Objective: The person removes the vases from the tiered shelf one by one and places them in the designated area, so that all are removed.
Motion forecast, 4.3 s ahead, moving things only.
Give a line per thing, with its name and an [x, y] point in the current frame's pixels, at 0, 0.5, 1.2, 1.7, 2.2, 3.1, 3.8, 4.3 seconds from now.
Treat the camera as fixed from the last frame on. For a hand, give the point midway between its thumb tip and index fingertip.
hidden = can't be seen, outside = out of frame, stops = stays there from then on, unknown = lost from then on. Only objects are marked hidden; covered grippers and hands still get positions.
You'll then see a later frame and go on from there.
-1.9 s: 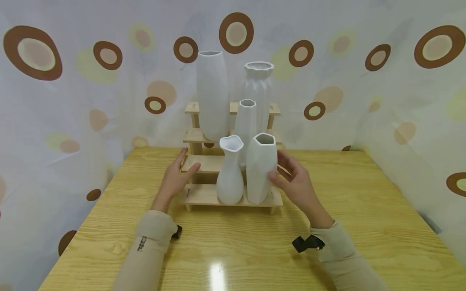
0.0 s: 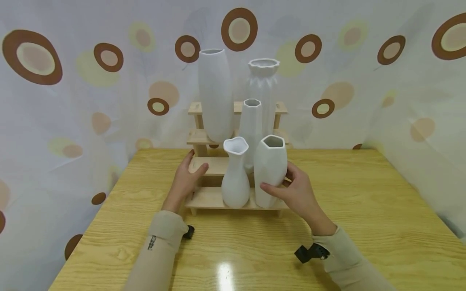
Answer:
white faceted vase with pentagonal mouth: [270, 171] [282, 165] [306, 158] [321, 152] [323, 147] [313, 143] [307, 139] [302, 139]
right hand: [270, 173] [282, 169] [303, 162] [317, 156] [319, 150] [311, 143] [306, 139] [301, 139]

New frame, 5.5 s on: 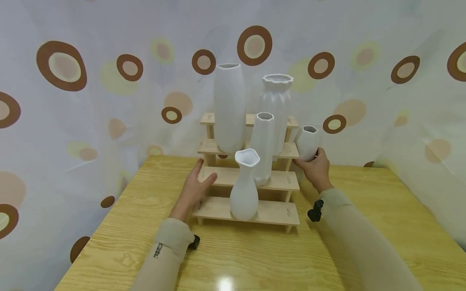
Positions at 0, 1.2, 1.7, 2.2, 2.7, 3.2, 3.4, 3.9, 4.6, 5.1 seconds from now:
right hand: [304, 152] [303, 154] [305, 152] [308, 153] [313, 155] [319, 152] [320, 152] [322, 150] [320, 147] [317, 148]

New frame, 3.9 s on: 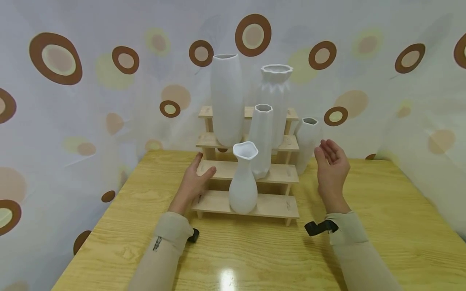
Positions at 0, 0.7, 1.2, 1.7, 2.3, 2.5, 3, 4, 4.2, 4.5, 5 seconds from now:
right hand: [323, 144] [321, 140] [317, 141] [315, 141] [307, 143] [305, 144] [295, 149] [273, 160] [270, 162] [268, 163] [263, 167]

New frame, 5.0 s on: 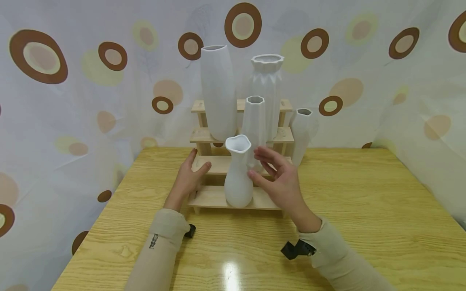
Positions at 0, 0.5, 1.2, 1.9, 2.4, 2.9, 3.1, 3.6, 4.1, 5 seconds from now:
white bulbous vase with flared wavy rim: [239, 174] [239, 174] [239, 174] [238, 174] [239, 175] [240, 176] [241, 175] [243, 173] [250, 168] [283, 150]
right hand: [258, 161] [252, 165] [246, 170] [244, 173] [244, 174] [244, 174] [245, 174] [248, 173] [255, 169] [283, 154]

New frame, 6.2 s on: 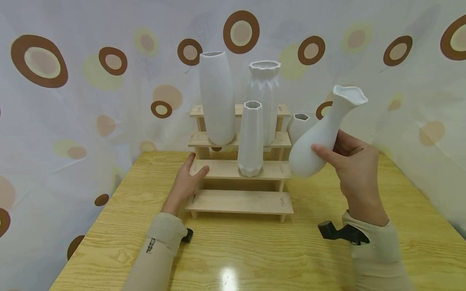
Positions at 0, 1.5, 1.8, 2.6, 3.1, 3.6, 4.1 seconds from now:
white bulbous vase with flared wavy rim: [321, 137] [331, 135] [330, 136] [328, 141] [325, 144] [322, 148] [320, 150]
right hand: [322, 137] [329, 136] [328, 136] [327, 140] [324, 143] [322, 146] [321, 148]

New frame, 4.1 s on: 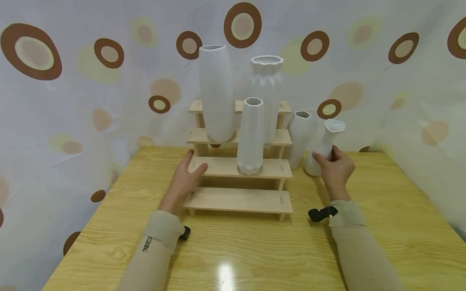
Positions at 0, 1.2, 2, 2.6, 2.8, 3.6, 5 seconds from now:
right hand: [322, 147] [321, 148] [321, 147] [323, 148] [325, 148] [330, 139] [323, 130]

